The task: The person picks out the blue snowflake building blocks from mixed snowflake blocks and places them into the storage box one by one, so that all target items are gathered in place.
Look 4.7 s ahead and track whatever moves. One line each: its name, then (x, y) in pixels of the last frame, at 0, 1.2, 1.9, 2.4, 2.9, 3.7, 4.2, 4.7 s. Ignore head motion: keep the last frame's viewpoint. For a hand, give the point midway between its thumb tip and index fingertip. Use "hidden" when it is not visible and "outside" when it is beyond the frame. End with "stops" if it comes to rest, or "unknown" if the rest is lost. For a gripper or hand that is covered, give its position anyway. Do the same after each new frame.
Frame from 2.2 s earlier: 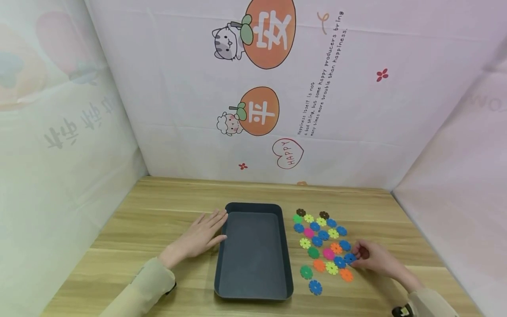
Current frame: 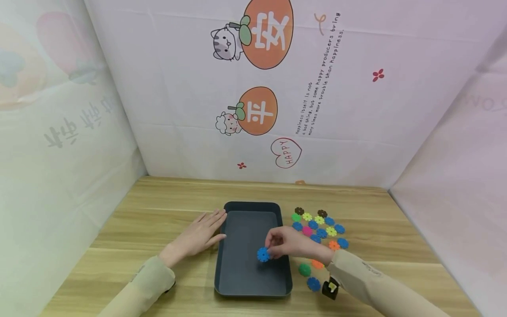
blue snowflake block: (263, 254) (233, 280) stops
right hand: (273, 252) (242, 276) (245, 271) (273, 255) (315, 237) (351, 237) (349, 243) (351, 242)

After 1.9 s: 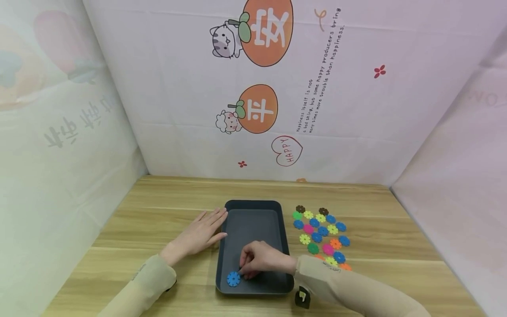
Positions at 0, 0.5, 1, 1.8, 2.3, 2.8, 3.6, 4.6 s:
blue snowflake block: (345, 240) (345, 240) (345, 240) (345, 240) (344, 241) (345, 241) (320, 231) (254, 248)
right hand: (246, 270) (274, 253) (316, 235) (352, 235) (350, 241) (352, 240) (328, 229) (263, 244)

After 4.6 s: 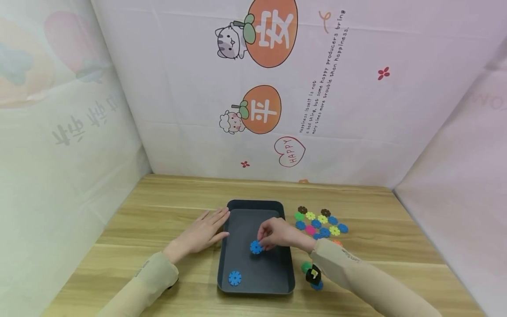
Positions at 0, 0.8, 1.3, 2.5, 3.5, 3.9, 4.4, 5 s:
blue snowflake block: (256, 247) (237, 260) (236, 263) stops
right hand: (265, 244) (245, 256) (244, 258) (250, 248) (338, 221) (352, 223) (350, 228) (351, 229)

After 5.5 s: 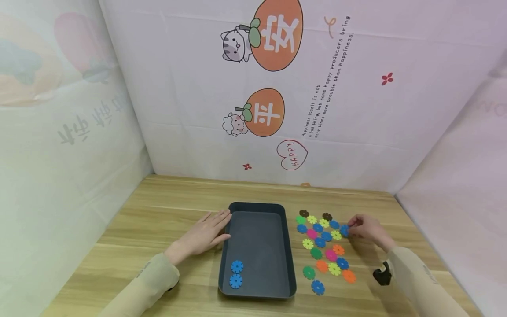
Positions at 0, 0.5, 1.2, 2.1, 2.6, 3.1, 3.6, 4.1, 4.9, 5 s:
blue snowflake block: (345, 231) (327, 224) (286, 228) (244, 249) (240, 252) stops
right hand: (354, 229) (336, 225) (296, 226) (253, 246) (249, 248) (247, 249) (246, 246) (278, 232) (338, 221) (341, 221)

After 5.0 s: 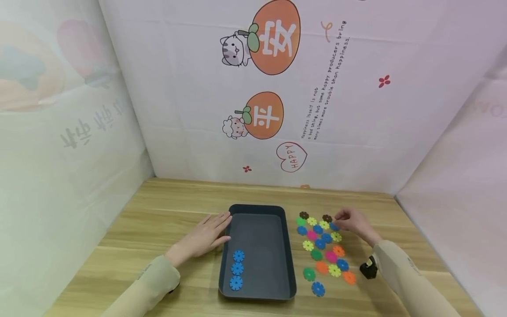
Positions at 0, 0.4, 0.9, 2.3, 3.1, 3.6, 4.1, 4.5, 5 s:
blue snowflake block: (334, 226) (334, 226) (333, 226) (307, 218) (265, 230) (246, 239) (240, 242) stops
right hand: (341, 222) (343, 225) (340, 227) (316, 218) (273, 227) (254, 235) (248, 238) stops

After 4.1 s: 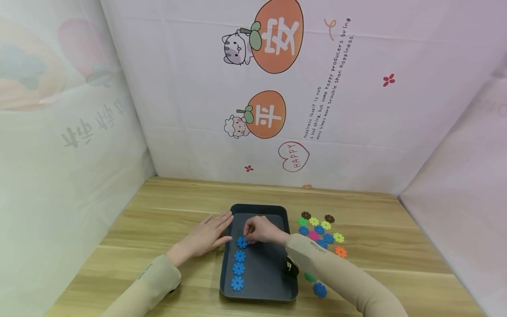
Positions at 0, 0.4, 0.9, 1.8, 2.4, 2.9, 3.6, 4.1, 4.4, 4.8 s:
blue snowflake block: (344, 265) (344, 265) (344, 265) (344, 265) (344, 265) (344, 265) (345, 264) (328, 240) (305, 231) (278, 228)
right hand: (250, 238) (250, 239) (249, 238) (313, 228) (347, 255) (352, 266) (353, 263) (336, 241) (313, 230) (287, 226)

